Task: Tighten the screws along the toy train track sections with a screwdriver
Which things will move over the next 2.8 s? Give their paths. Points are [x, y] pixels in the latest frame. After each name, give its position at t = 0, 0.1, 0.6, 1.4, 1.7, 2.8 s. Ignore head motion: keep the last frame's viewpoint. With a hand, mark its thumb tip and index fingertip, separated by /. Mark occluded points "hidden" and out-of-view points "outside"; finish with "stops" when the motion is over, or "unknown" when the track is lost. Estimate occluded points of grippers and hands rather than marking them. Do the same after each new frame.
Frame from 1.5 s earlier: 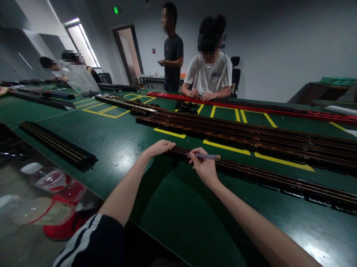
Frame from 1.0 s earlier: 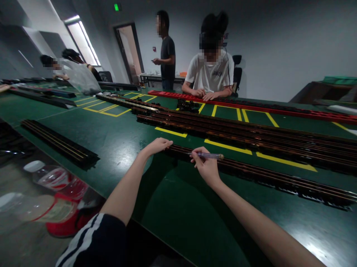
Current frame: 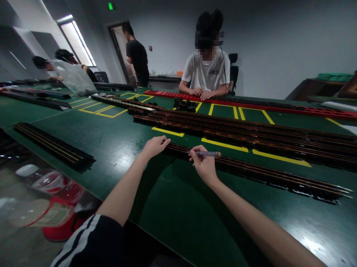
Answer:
black toy train track section with copper rails: [245, 169] [245, 169] [245, 169] [240, 167] [237, 166] [227, 164]
left hand: [170, 140]/[166, 146] [171, 140]/[169, 144] [173, 151]/[178, 148] [167, 148]/[174, 144] stops

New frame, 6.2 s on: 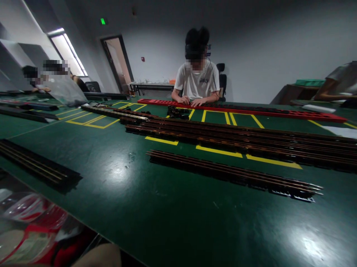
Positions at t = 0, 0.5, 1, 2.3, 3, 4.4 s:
purple precision screwdriver: hidden hidden [348, 160] [215, 167] [216, 165] [218, 164]

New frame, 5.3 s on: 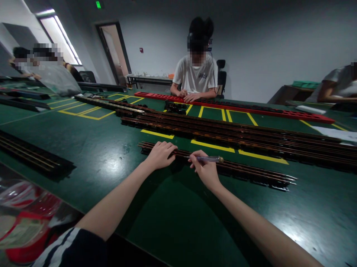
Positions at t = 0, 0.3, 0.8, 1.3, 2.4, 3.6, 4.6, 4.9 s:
black toy train track section with copper rails: [211, 162] [211, 162] [211, 163] [208, 162] [208, 161] [203, 160] [198, 158] [199, 158]
left hand: [174, 155]/[177, 149] [174, 155]/[177, 149] [175, 155]/[177, 149] [172, 154]/[175, 148] [172, 154]/[179, 150] [181, 159]/[177, 149] [177, 156]/[175, 149] [177, 155]/[175, 149]

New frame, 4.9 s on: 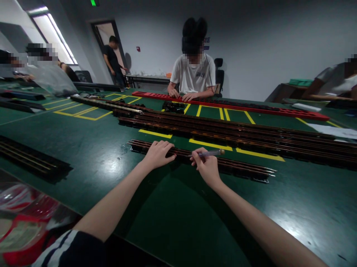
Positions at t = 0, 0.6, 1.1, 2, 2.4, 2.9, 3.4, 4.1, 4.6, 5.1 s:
black toy train track section with copper rails: [197, 157] [195, 157] [193, 156] [194, 157] [195, 157] [196, 157] [189, 156] [185, 154] stops
left hand: [175, 154]/[173, 149] [174, 153]/[174, 148] [175, 153]/[174, 147] [175, 153]/[173, 147] [175, 154]/[173, 147] [175, 153]/[175, 147] [170, 151]/[175, 146] [168, 151]/[176, 146] [176, 154]/[175, 147] [178, 154]/[174, 147]

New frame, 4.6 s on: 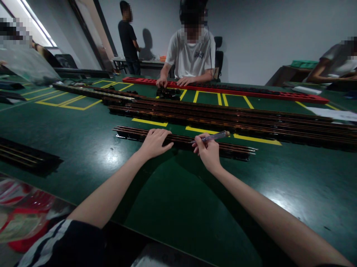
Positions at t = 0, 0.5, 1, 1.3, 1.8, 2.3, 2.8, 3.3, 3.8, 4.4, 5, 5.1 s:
black toy train track section with copper rails: [182, 142] [182, 142] [182, 142] [182, 142] [181, 142] [181, 142] [179, 141] [179, 142] [179, 142] [174, 140] [170, 139] [170, 139]
left hand: [172, 142]/[171, 135] [174, 142]/[170, 135] [175, 142]/[170, 135] [174, 142]/[170, 135] [174, 142]/[170, 135] [173, 141]/[170, 135] [172, 141]/[169, 135] [171, 141]/[171, 135] [171, 140]/[172, 135] [166, 139]/[172, 134] [163, 138]/[172, 134] [162, 138]/[172, 134]

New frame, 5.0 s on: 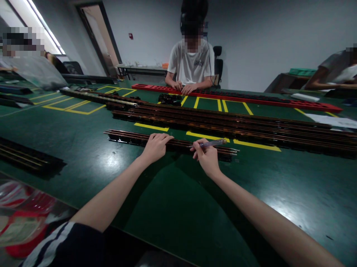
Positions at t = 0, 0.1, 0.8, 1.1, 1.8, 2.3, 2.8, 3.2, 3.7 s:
left hand: [163, 143]/[173, 139] [163, 143]/[173, 139] [165, 144]/[172, 139] [167, 146]/[171, 140] [174, 147]/[170, 140] [174, 146]/[169, 140] [174, 146]/[169, 140] [173, 146]/[169, 140] [168, 144]/[172, 140]

